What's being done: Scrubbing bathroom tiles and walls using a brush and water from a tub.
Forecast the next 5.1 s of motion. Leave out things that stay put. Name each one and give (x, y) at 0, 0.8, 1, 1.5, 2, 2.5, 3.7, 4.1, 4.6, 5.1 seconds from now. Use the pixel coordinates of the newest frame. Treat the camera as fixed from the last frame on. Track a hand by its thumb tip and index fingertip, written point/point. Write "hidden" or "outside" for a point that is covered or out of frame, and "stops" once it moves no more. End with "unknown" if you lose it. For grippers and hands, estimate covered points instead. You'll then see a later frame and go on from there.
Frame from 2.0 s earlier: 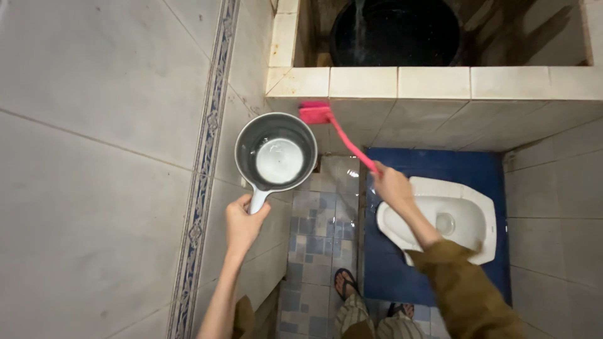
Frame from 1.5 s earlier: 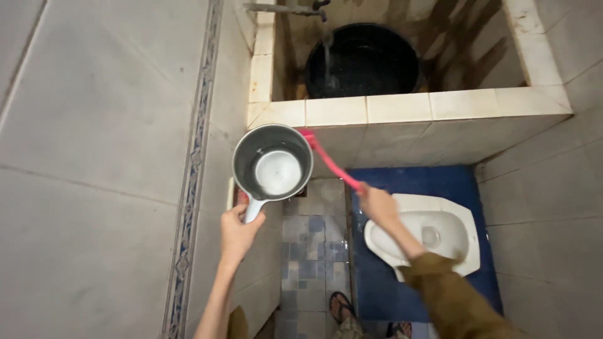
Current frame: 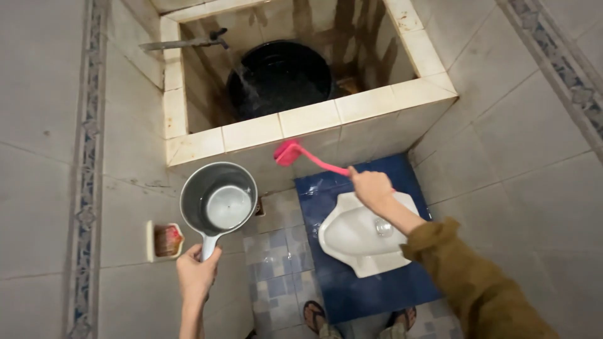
gray plastic water dipper: (219, 201) (269, 190) (281, 185) (310, 178) (307, 192) (306, 196) (356, 147) (390, 132) (413, 100) (412, 76)
pink long-handled scrub brush: (313, 159) (379, 142) (432, 132) (408, 125) (427, 138) (419, 146) (454, 141) (466, 134) (462, 138) (445, 143)
left hand: (218, 247)/(216, 255) (271, 238)/(267, 244) (284, 232)/(280, 238) (311, 226)/(306, 231) (308, 239)/(303, 248) (306, 240)/(301, 249) (348, 193)/(339, 196) (379, 158)/(364, 167) (406, 109)/(392, 109) (412, 91)/(398, 93)
right hand: (362, 177)/(357, 168) (416, 150)/(416, 147) (455, 141)/(457, 145) (453, 139)/(448, 134) (463, 164)/(458, 160) (444, 174)/(446, 168) (470, 165)/(473, 160) (483, 163)/(485, 157) (477, 165)/(477, 159) (459, 168)/(457, 170)

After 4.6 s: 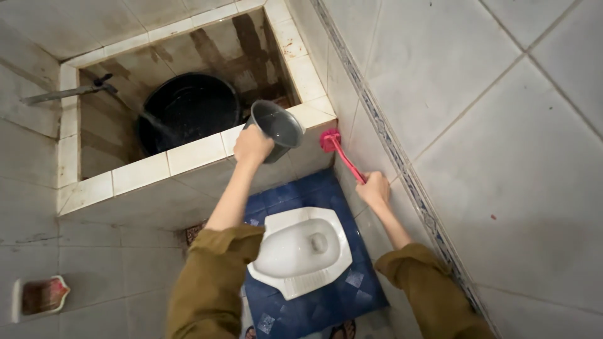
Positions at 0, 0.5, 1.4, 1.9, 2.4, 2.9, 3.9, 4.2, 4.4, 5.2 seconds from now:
gray plastic water dipper: (276, 128) (273, 105) (235, 127) (228, 140) (220, 148) (209, 154) (202, 180) (193, 193) (191, 199) (174, 214)
pink long-handled scrub brush: (343, 156) (340, 159) (344, 161) (344, 163) (346, 162) (351, 153) (343, 162) (348, 162) (344, 170) (287, 184)
left hand: (268, 138)/(259, 139) (275, 120)/(265, 122) (231, 165)/(225, 165) (223, 181)/(215, 179) (214, 193)/(209, 193) (206, 201)/(200, 200) (197, 230)/(191, 229) (192, 243)/(186, 241) (190, 250)/(185, 247) (171, 268)/(167, 264)
right hand: (358, 182)/(360, 175) (354, 183)/(355, 185) (358, 181)/(363, 178) (356, 179)/(361, 176) (359, 179)/(364, 175) (368, 178)/(374, 172) (357, 185)/(363, 182) (362, 184)/(366, 180) (355, 186)/(360, 183) (304, 209)/(307, 200)

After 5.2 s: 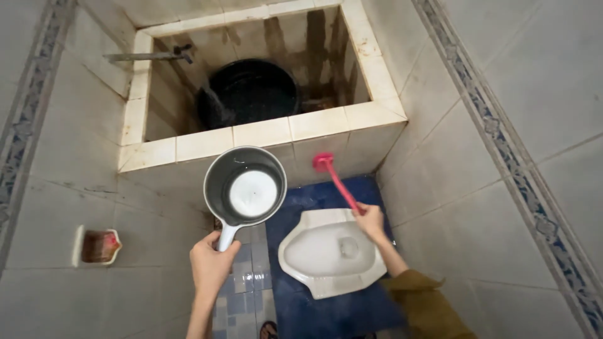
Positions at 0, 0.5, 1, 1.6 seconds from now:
gray plastic water dipper: (245, 188) (197, 208) (158, 215) (141, 217)
pink long-handled scrub brush: (337, 182) (355, 177) (292, 185) (260, 190)
left hand: (236, 241)/(230, 238) (190, 262)/(185, 264) (150, 270)/(144, 275) (127, 270)/(121, 275)
right hand: (352, 210)/(355, 202) (357, 207)/(363, 201) (311, 214)/(317, 207) (278, 217)/(285, 209)

